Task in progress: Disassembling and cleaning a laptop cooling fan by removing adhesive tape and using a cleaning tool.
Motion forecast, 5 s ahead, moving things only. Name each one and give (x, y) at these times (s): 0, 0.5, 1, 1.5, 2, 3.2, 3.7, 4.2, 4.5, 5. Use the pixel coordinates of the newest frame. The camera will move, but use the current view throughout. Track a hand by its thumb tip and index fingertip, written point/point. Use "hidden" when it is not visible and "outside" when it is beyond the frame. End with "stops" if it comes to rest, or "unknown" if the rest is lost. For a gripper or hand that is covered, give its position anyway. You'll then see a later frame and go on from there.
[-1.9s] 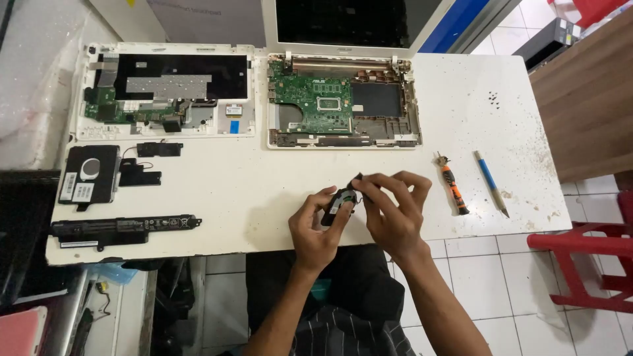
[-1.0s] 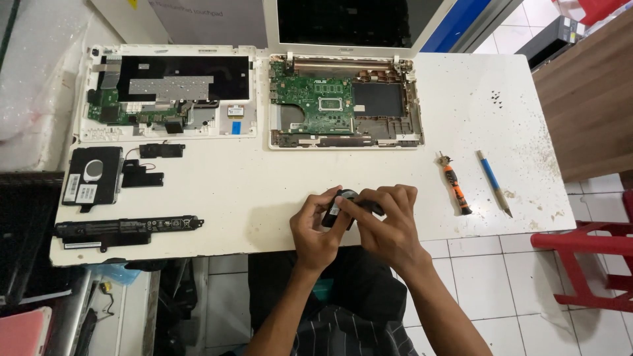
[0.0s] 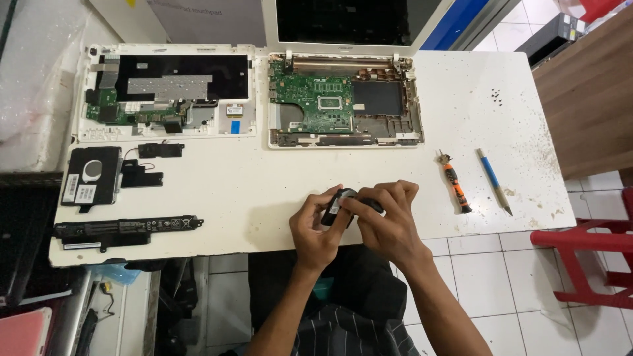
black laptop cooling fan: (339, 205) (337, 208) (341, 217) (346, 219) (345, 219) (333, 200) (330, 195) (344, 192) (342, 192) (335, 187)
small black cleaning pad: (370, 204) (355, 189) (364, 220) (368, 223) (368, 222) (353, 185) (351, 203) (359, 203) (355, 202) (349, 189)
left hand: (353, 204)/(341, 203) (351, 205)/(338, 207) (349, 208)/(344, 207) (355, 212)/(349, 207) (355, 213)/(349, 209) (341, 199)/(330, 201) (324, 198)/(323, 184) (336, 195)/(333, 186) (339, 198)/(328, 191) (331, 194)/(323, 193)
right hand: (367, 202)/(342, 204) (360, 193)/(350, 196) (349, 212)/(350, 210) (353, 211)/(357, 211) (353, 209)/(356, 212) (361, 184)/(351, 192) (348, 199)/(337, 201) (354, 194)/(353, 192) (345, 195)/(341, 195) (353, 192)/(346, 187)

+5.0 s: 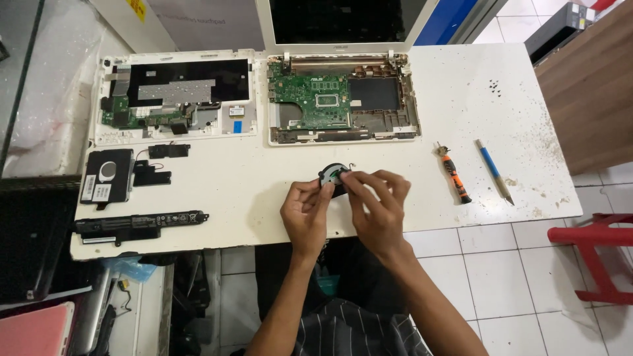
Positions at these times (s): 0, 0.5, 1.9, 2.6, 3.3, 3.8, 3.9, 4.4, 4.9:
black laptop cooling fan: (334, 179) (336, 179) (333, 195) (282, 169) (267, 171) stops
small black cleaning pad: (346, 179) hidden (372, 187) (373, 166) (328, 157) (317, 212) (352, 163) (395, 152) (413, 159)
left hand: (330, 185)/(323, 185) (330, 186)/(323, 186) (327, 191)/(324, 191) (275, 174)/(271, 162) (260, 174)/(256, 168) (254, 176)/(251, 169) (256, 177)/(253, 169) stops
right hand: (350, 182)/(342, 177) (354, 180)/(345, 177) (378, 188)/(374, 175) (377, 166)/(371, 159) (336, 159)/(329, 157) (327, 215)/(320, 215) (362, 168)/(352, 162) (405, 158)/(394, 148) (422, 168)/(414, 157)

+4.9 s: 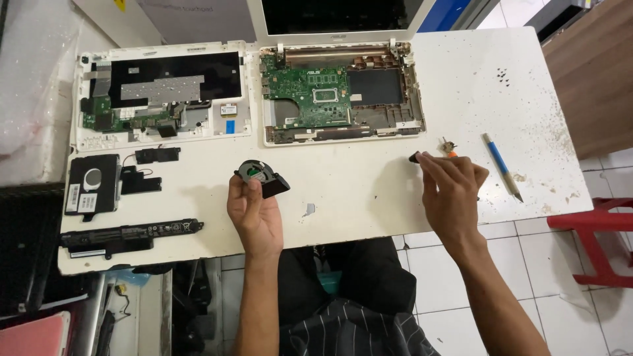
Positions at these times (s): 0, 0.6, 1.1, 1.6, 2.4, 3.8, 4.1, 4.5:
black laptop cooling fan: (259, 178) (261, 178) (247, 178) (205, 199) (162, 234) (229, 209) (257, 191) (285, 183)
small black cleaning pad: (415, 158) (364, 227) (312, 246) (266, 251) hidden (335, 162) (343, 167) (353, 172)
left hand: (252, 182)/(247, 175) (258, 185)/(248, 177) (240, 183)/(237, 176) (199, 204)/(192, 196) (147, 245)/(143, 233) (220, 217)/(210, 204) (251, 199)/(242, 190) (279, 187)/(271, 177)
right hand: (425, 167)/(416, 155) (377, 242)/(366, 232) (323, 253)/(313, 251) (277, 252)/(273, 257) (236, 294)/(226, 299) (345, 173)/(338, 173) (332, 281)/(326, 277) (320, 328)/(322, 337)

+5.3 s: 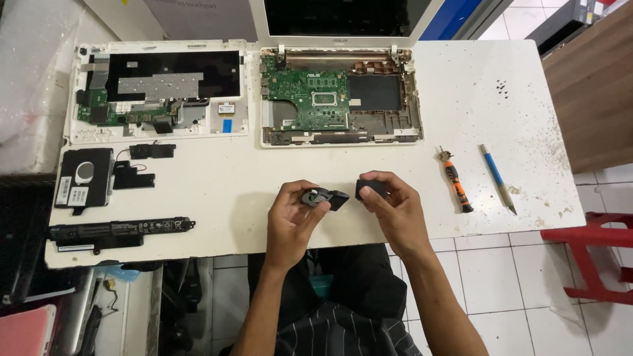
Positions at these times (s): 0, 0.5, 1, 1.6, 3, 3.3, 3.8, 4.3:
small black cleaning pad: (370, 189) (364, 189) (344, 202) (372, 196) (336, 211) (334, 214) (357, 223) (331, 229)
left hand: (327, 204)/(314, 189) (328, 207)/(330, 200) (326, 205)/(325, 205) (317, 205)/(301, 178) (289, 188)/(328, 165) (295, 187)/(321, 174) (289, 195)/(302, 197) (296, 202)/(304, 205)
right hand: (366, 192)/(365, 177) (375, 191)/(362, 189) (348, 207)/(334, 207) (379, 200)/(377, 186) (330, 211)/(322, 210) (331, 211)/(321, 209) (354, 220)/(356, 214) (330, 227)/(321, 228)

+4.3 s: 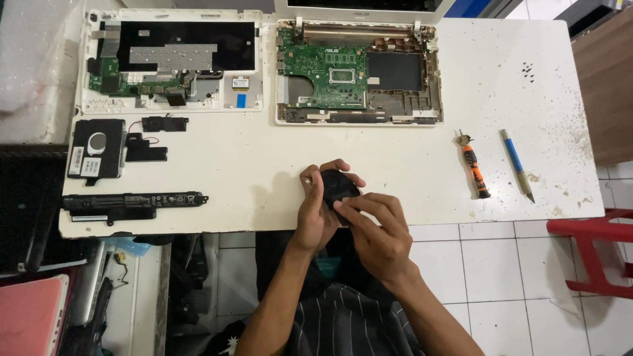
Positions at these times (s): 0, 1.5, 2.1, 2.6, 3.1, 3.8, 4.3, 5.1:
small black cleaning pad: (348, 208) (352, 210) (357, 208) (348, 213) (350, 213) (366, 210) (394, 200) (352, 214)
right hand: (347, 205)/(338, 206) (356, 205)/(343, 201) (356, 205)/(344, 207) (349, 206)/(340, 207) (355, 204)/(347, 205) (380, 212)/(388, 210) (398, 212)/(410, 201) (363, 217)/(350, 204)

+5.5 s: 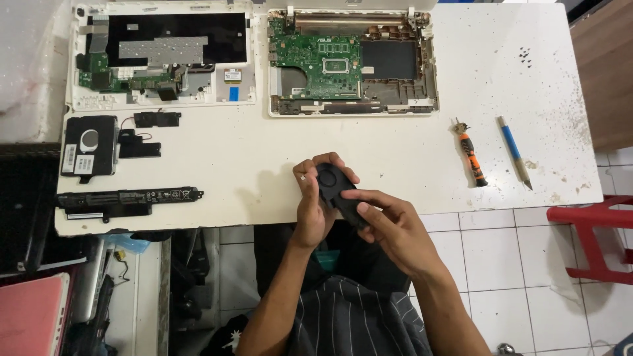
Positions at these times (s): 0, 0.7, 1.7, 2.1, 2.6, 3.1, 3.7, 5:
small black cleaning pad: (352, 210) (352, 215) (347, 218) (351, 211) (345, 213) (340, 218) (338, 221) (346, 215)
left hand: (303, 174)/(314, 176) (313, 182)/(320, 180) (305, 183)/(317, 181) (300, 182)/(316, 182) (304, 181)/(318, 184) stops
right hand: (361, 208)/(347, 196) (355, 209)/(362, 201) (348, 210)/(358, 206) (359, 207)/(368, 205) (353, 209)/(361, 210) (346, 212)/(355, 214) (342, 214)/(351, 217) (354, 206)/(361, 211)

